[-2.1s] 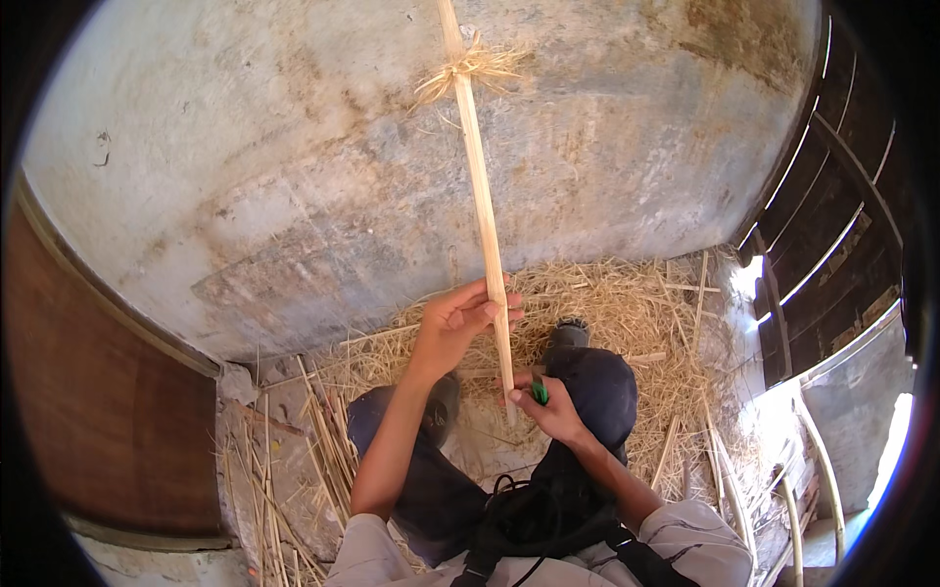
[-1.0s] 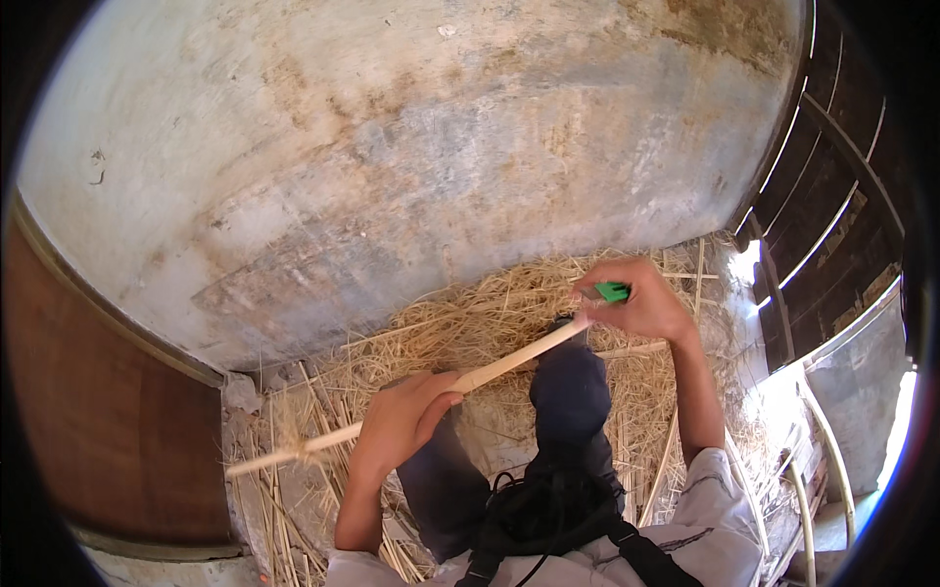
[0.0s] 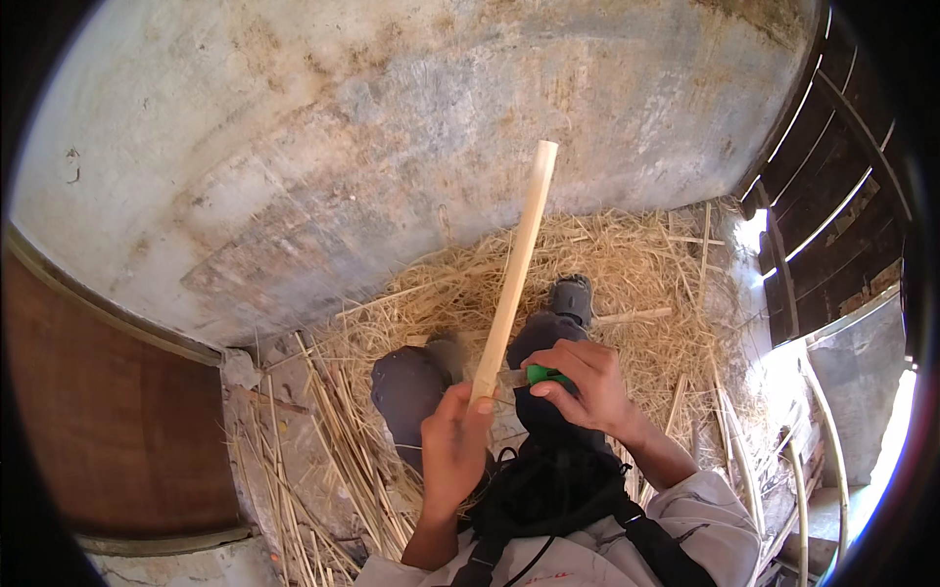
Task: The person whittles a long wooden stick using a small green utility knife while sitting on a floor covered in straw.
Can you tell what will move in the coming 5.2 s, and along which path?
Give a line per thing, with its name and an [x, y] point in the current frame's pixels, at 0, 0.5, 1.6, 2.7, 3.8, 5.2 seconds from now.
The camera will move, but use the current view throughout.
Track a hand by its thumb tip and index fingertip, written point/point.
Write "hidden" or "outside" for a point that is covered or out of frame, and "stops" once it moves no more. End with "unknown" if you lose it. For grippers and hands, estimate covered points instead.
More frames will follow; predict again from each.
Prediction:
long wooden stick: [505, 316] [517, 317] [521, 340] [512, 321] stops
green utility knife: [545, 376] [546, 378] [601, 252] [544, 373] [541, 378] [537, 362]
left hand: [485, 400]/[489, 392] [489, 407]/[507, 402] [487, 440]/[494, 431] [492, 419]/[492, 407] [495, 421]/[490, 410] [491, 417]/[481, 404]
right hand: [528, 394]/[533, 361] [526, 397]/[537, 364] [581, 252]/[593, 237] [523, 390]/[536, 360] [521, 394]/[533, 367] [519, 374]/[534, 351]

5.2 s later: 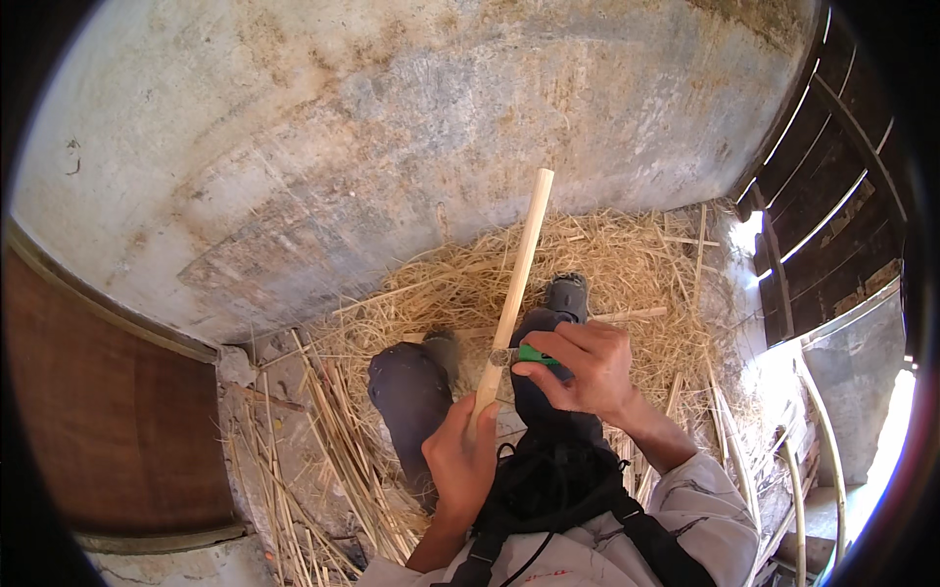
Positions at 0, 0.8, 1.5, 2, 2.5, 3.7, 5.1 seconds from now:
long wooden stick: [510, 313] [507, 330] [514, 347] [518, 340] [514, 362] [518, 377] [500, 390]
green utility knife: [538, 354] [587, 265] [579, 254] [620, 239] [586, 290] [567, 348] [599, 320]
left hand: [491, 409]/[481, 396] [486, 424]/[482, 415] [487, 437]/[487, 426] [481, 433]/[483, 428] [502, 404]/[499, 375] [501, 399]/[509, 434] [485, 428]/[488, 453]
right hand: [519, 366]/[534, 343] [563, 271]/[570, 259] [563, 254]/[572, 239] [600, 224]/[575, 230] [535, 305]/[525, 297] [540, 368]/[559, 329] [570, 334]/[576, 312]

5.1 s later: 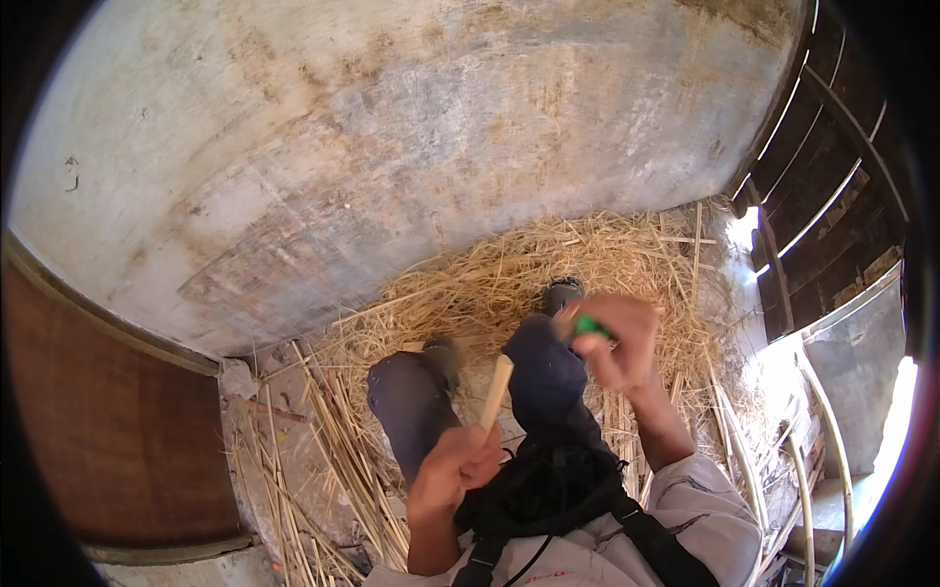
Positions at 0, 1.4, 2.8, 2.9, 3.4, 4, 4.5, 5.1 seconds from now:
green utility knife: [589, 324] [536, 373] [546, 367] [535, 375] [537, 374] [628, 275] [526, 386] [524, 376]
left hand: [481, 433]/[485, 458] [496, 417]/[491, 412] [488, 416]/[478, 411] [490, 416]/[482, 410] [488, 420]/[485, 424] [483, 429]/[490, 446] [466, 415]/[490, 440] [475, 411]/[483, 426]
right hand: [560, 339]/[566, 317] [514, 390]/[529, 352] [526, 380]/[535, 349] [518, 391]/[527, 358] [515, 390]/[529, 357] [599, 279]/[604, 264] [510, 406]/[515, 374] [506, 390]/[521, 358]

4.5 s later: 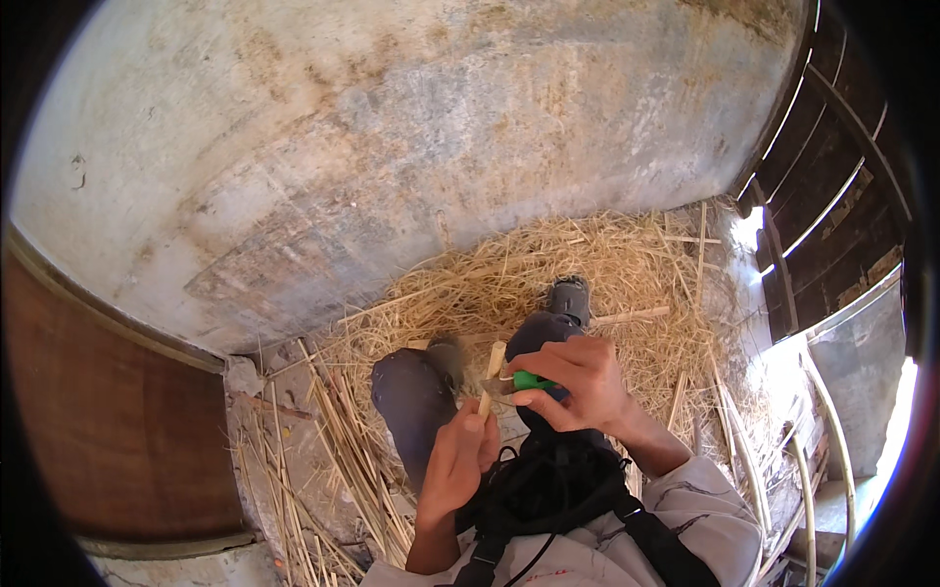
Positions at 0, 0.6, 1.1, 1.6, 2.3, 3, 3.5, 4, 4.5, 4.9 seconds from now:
green utility knife: [529, 382] [526, 371] [537, 356] [596, 277] [546, 336] [518, 376] [525, 369] [573, 292] [542, 367] [523, 381]
left hand: [469, 410]/[493, 435] [478, 406]/[486, 421] [483, 405]/[480, 417] [480, 418]/[478, 434] [465, 405]/[480, 444] [464, 400]/[484, 422] [468, 407]/[492, 420] [473, 418]/[482, 449] [462, 414]/[474, 445] [470, 418]/[478, 437]
right hand: [512, 401]/[518, 369] [509, 385]/[524, 353] [515, 370]/[530, 339] [586, 273]/[595, 266] [502, 359]/[488, 345] [506, 394]/[511, 360] [508, 390]/[520, 356] [575, 293]/[582, 283] [524, 384]/[529, 354] [509, 400]/[514, 368]

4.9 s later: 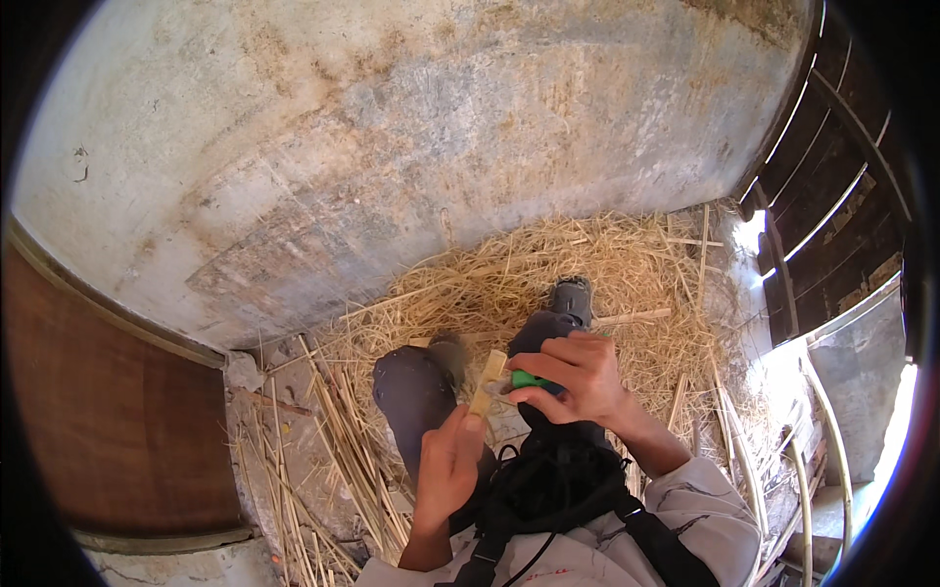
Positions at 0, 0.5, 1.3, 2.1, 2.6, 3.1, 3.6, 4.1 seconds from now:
long wooden stick: [485, 390] [484, 382] [408, 410] [358, 231] [449, 202] [547, 189] [573, 191] [569, 178]
green utility knife: [526, 380] [534, 355] [551, 337] [547, 370] [583, 329] [578, 285] [608, 257] [586, 286]
left hand: [472, 417]/[480, 436] [471, 415]/[478, 431] [471, 386]/[459, 382] [433, 343]/[379, 305] [479, 348]/[495, 329] [511, 382]/[535, 369] [504, 453]/[526, 457] [491, 391]/[503, 357]
right hand: [511, 400]/[517, 367] [516, 373]/[529, 343] [518, 353]/[508, 346] [517, 403]/[498, 387] [548, 343]/[531, 318] [519, 299]/[507, 268] [552, 264]/[539, 235] [526, 299]/[515, 266]

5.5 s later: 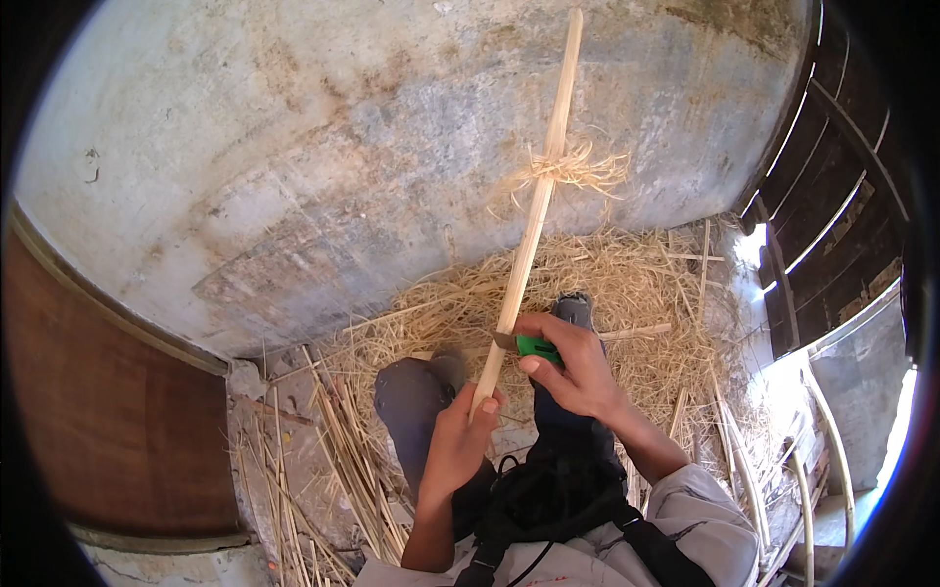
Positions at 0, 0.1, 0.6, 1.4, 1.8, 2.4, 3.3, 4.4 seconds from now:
long wooden stick: [529, 247] [526, 247] [538, 247] [552, 288] [543, 282] [530, 264] [538, 288] [539, 264]
green utility knife: [536, 348] [529, 361] [537, 354] [599, 256] [553, 333] [523, 380] [584, 268] [539, 350]
left hand: [490, 398]/[500, 397] [486, 401]/[496, 398] [488, 404]/[494, 386] [486, 436]/[491, 419] [489, 431]/[497, 419] [493, 414]/[487, 402] [489, 439]/[483, 428] [492, 424]/[488, 412]
right hand: [513, 362]/[517, 330] [517, 378]/[520, 348] [523, 370]/[534, 344] [582, 258]/[593, 246] [527, 339]/[542, 297] [512, 396]/[519, 369] [569, 270]/[574, 260] [521, 365]/[533, 344]

